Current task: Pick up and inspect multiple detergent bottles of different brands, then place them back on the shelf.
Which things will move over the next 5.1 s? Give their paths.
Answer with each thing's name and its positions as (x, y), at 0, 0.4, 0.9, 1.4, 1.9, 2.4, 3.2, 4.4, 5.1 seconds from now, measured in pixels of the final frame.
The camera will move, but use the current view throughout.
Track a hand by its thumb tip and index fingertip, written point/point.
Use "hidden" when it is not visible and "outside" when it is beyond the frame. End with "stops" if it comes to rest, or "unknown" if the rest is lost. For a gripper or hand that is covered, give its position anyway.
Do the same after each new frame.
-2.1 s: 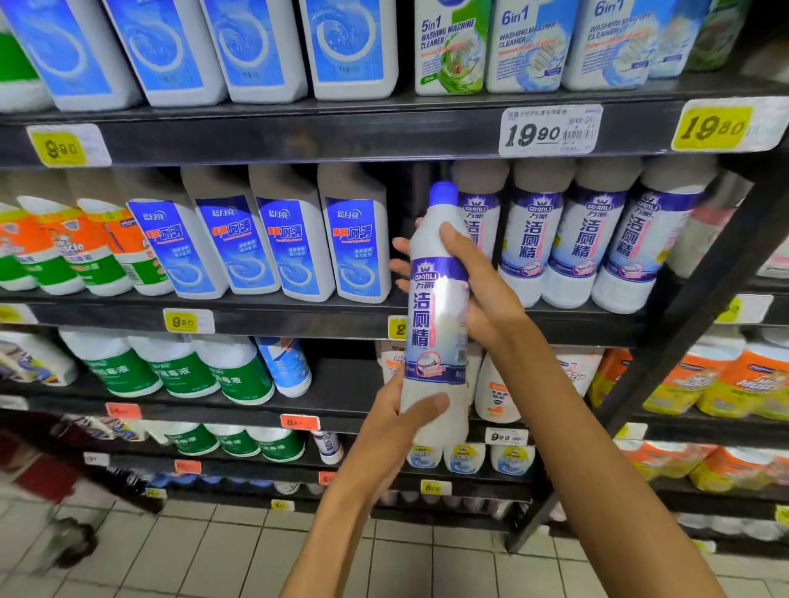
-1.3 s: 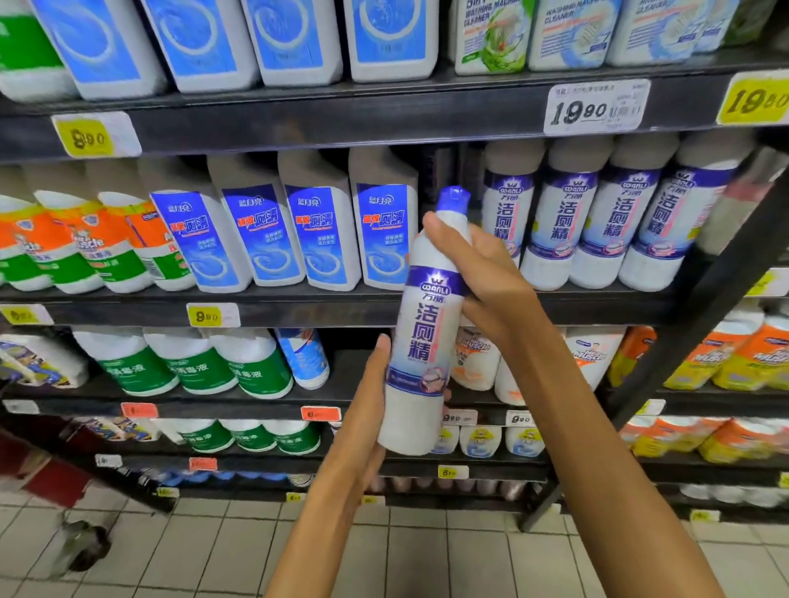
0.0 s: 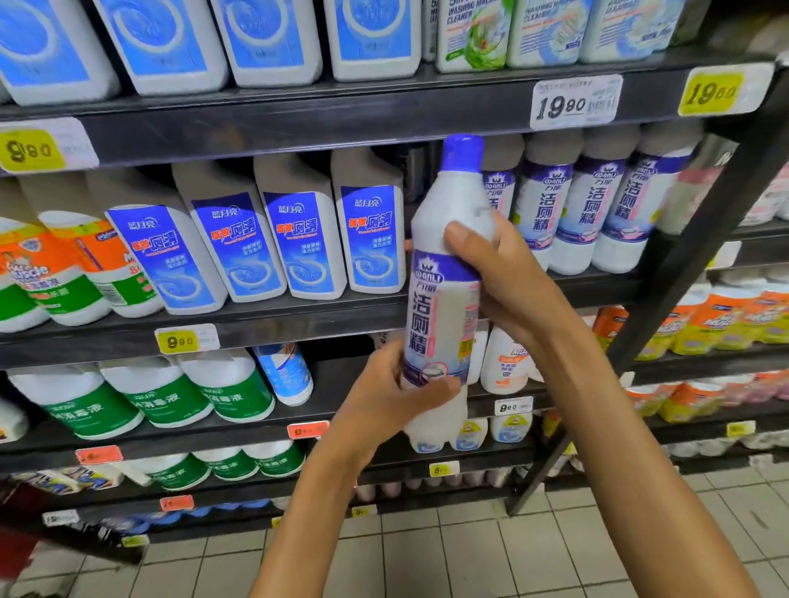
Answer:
white round bottle with blue cap: (444, 296) (461, 290) (442, 288) (444, 281) (438, 258) (434, 225) (433, 218) (438, 196) (438, 196)
white angled-neck bottle with blue label and yellow cap: (370, 222) (370, 222) (370, 222) (370, 222) (370, 222) (370, 222) (370, 222) (379, 246) (451, 331)
left hand: (464, 383)/(452, 341) (473, 371)/(445, 322) (436, 339)/(451, 332) (414, 317)/(456, 345) (461, 320)/(438, 293) (441, 280)/(410, 252) (433, 288)/(412, 256) (374, 295)/(342, 271) (436, 358)/(455, 369)
right hand: (437, 228)/(424, 206) (454, 315)/(435, 223) (413, 249)/(419, 211) (460, 201)/(434, 204) (430, 199)/(437, 200) (433, 167)/(453, 166) (434, 206)/(458, 170) (373, 191)/(397, 178) (455, 202)/(417, 226)

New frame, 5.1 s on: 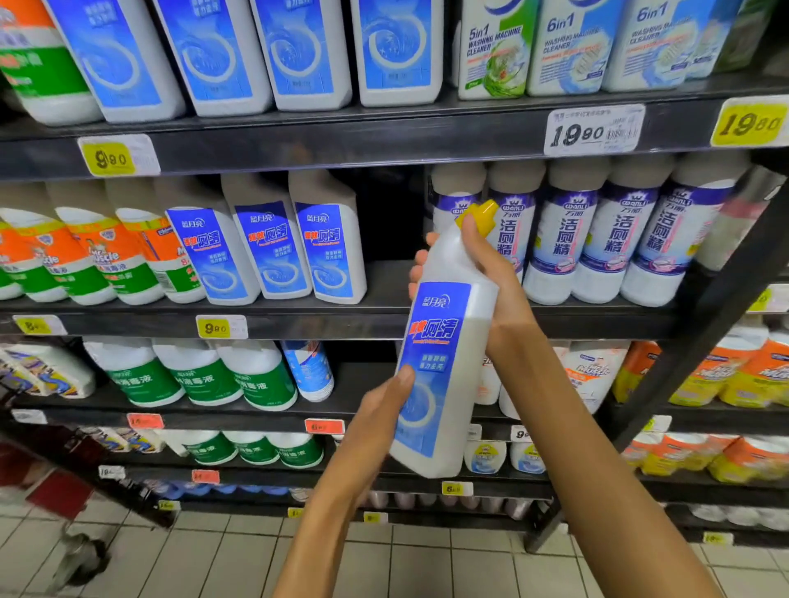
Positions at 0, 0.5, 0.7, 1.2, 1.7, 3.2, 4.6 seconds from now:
white angled-neck bottle with blue label and yellow cap: (445, 345) (421, 359) (390, 347) (331, 353) (317, 351) (341, 307) (376, 242)
left hand: (423, 369)/(446, 383) (398, 381)/(441, 376) (364, 369)/(398, 362) (314, 359)/(361, 390) (274, 360)/(353, 367) (364, 375)/(353, 324) (396, 298)/(356, 265)
right hand: (460, 223)/(424, 242) (432, 241)/(407, 233) (400, 232)/(390, 235) (353, 221)/(335, 251) (339, 237)/(343, 259) (315, 328)/(327, 268) (386, 213)/(407, 195)

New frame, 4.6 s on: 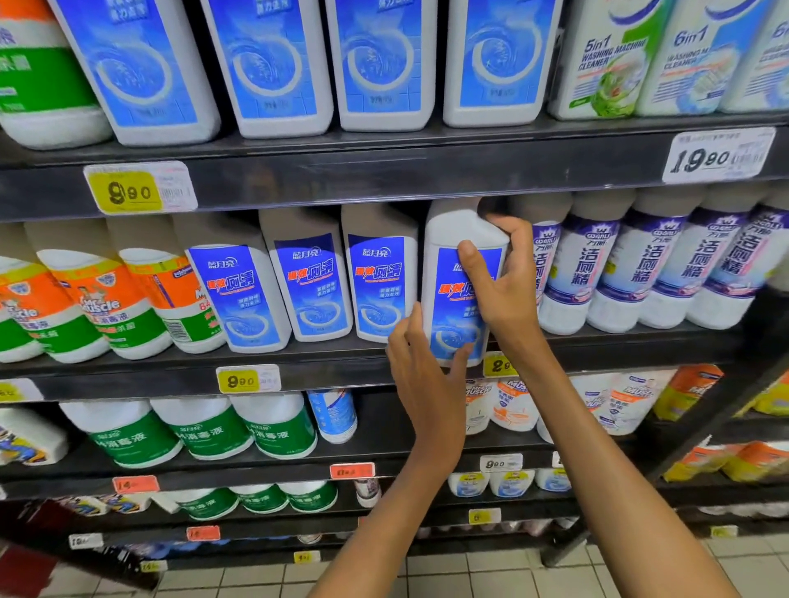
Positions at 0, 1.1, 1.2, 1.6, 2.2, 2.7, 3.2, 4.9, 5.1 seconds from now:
white angled-neck bottle with blue label and yellow cap: (460, 281) (454, 269) (455, 268) (469, 258) stops
white angled-neck bottle with blue label and yellow cap: (381, 274) (381, 274) (381, 274) (373, 271) (382, 291) (411, 373) (446, 387) (324, 448) (326, 456)
left hand: (466, 338)/(417, 303) (466, 323)/(444, 292) (460, 324)/(432, 289) (382, 327)/(342, 304) (351, 331)/(348, 325) (366, 400)/(403, 397) (475, 439)/(468, 419) (212, 490)/(295, 460) (204, 521)/(317, 448)
right hand: (462, 246)/(488, 225) (458, 279)/(487, 237) (462, 272)/(488, 230) (362, 245)/(399, 244) (378, 250)/(397, 224) (439, 259)/(397, 261) (434, 283)/(434, 284) (321, 336)/(322, 353) (323, 355)/(320, 377)

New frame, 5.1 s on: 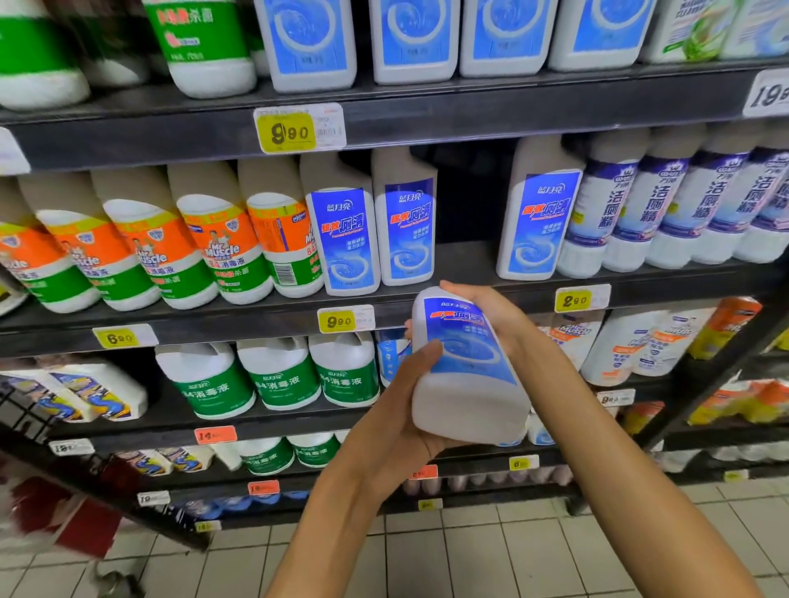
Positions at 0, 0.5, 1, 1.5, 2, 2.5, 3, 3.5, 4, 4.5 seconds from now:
white angled-neck bottle with blue label and yellow cap: (465, 354) (469, 319) (467, 307) (497, 314) (473, 290) (487, 269) (489, 264) (492, 255) (480, 216) (474, 207)
left hand: (463, 348)/(486, 329) (476, 370)/(475, 357) (461, 372)/(443, 324) (476, 356)/(483, 355) (487, 366)/(485, 339) (434, 301)/(465, 302) (451, 292)/(482, 297) (498, 304)/(490, 295) (475, 261)/(450, 250) (478, 255)/(444, 250)
right hand: (436, 283)/(423, 308) (453, 220)/(447, 237) (464, 339)/(454, 268) (530, 227)/(474, 201) (499, 210)/(476, 197) (495, 215)/(491, 191) (483, 197)/(470, 209) (483, 204)/(478, 205) (472, 174)/(492, 167) (467, 201)/(494, 173)

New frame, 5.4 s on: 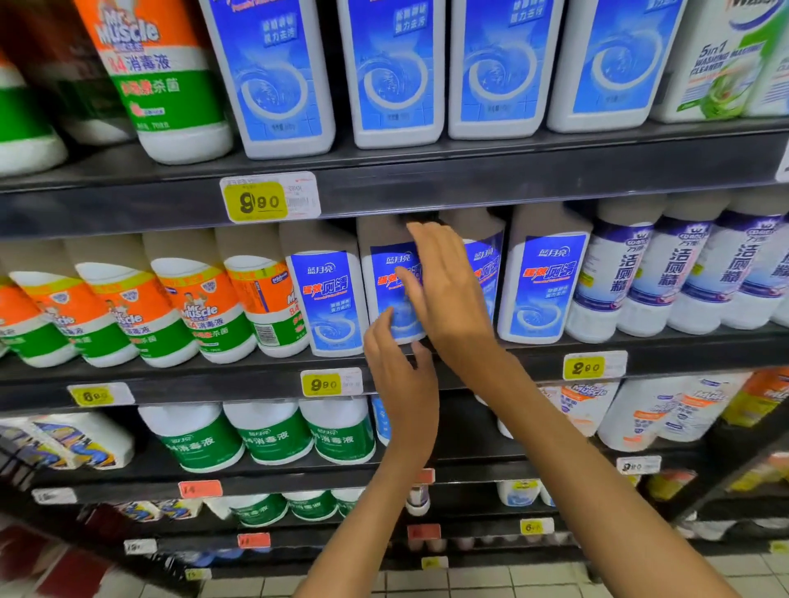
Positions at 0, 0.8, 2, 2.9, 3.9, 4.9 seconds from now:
white angled-neck bottle with blue label and yellow cap: (391, 279) (388, 283) (455, 393) (464, 409) (345, 450) (372, 381)
left hand: (414, 341)/(389, 308) (403, 355)/(370, 320) (426, 424)/(452, 416) (444, 423)/(468, 434) (288, 438)/(347, 409) (388, 477)/(372, 424)
right hand: (405, 267)/(416, 234) (367, 244)/(402, 240) (441, 282)/(426, 299) (476, 289)/(456, 297) (348, 347)/(334, 370) (324, 404)/(346, 337)

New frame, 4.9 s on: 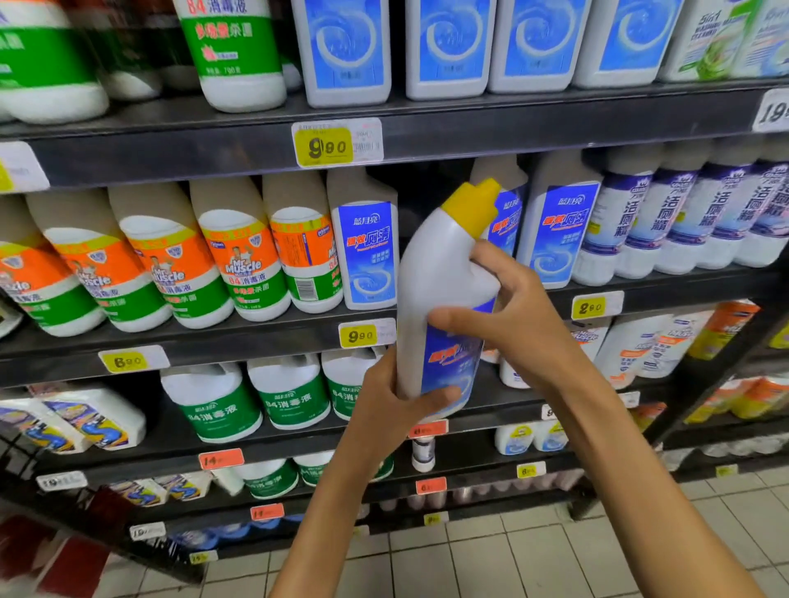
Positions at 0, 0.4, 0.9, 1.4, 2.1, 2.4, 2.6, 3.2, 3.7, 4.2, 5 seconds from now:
white angled-neck bottle with blue label and yellow cap: (446, 302) (446, 307) (438, 313) (450, 323) (455, 314) (459, 302) (454, 281) (434, 240) (431, 237) (432, 231) (440, 225)
left hand: (456, 390)/(435, 348) (444, 388)/(432, 337) (402, 324)/(439, 333) (443, 345)/(463, 343) (419, 313)/(472, 343) (425, 317)/(457, 323) (458, 341)/(445, 325) (439, 287)/(411, 270) (434, 289)/(401, 269) (434, 286)/(401, 256) (374, 297)/(336, 275)
right hand: (425, 312)/(434, 257) (451, 304)/(443, 241) (461, 232)/(430, 225) (459, 231)/(453, 238) (488, 218)/(453, 221) (463, 214)/(450, 241) (443, 213)/(450, 232) (408, 204)/(438, 202) (406, 213)/(442, 183) (431, 232)/(455, 199) (341, 206)/(370, 191)

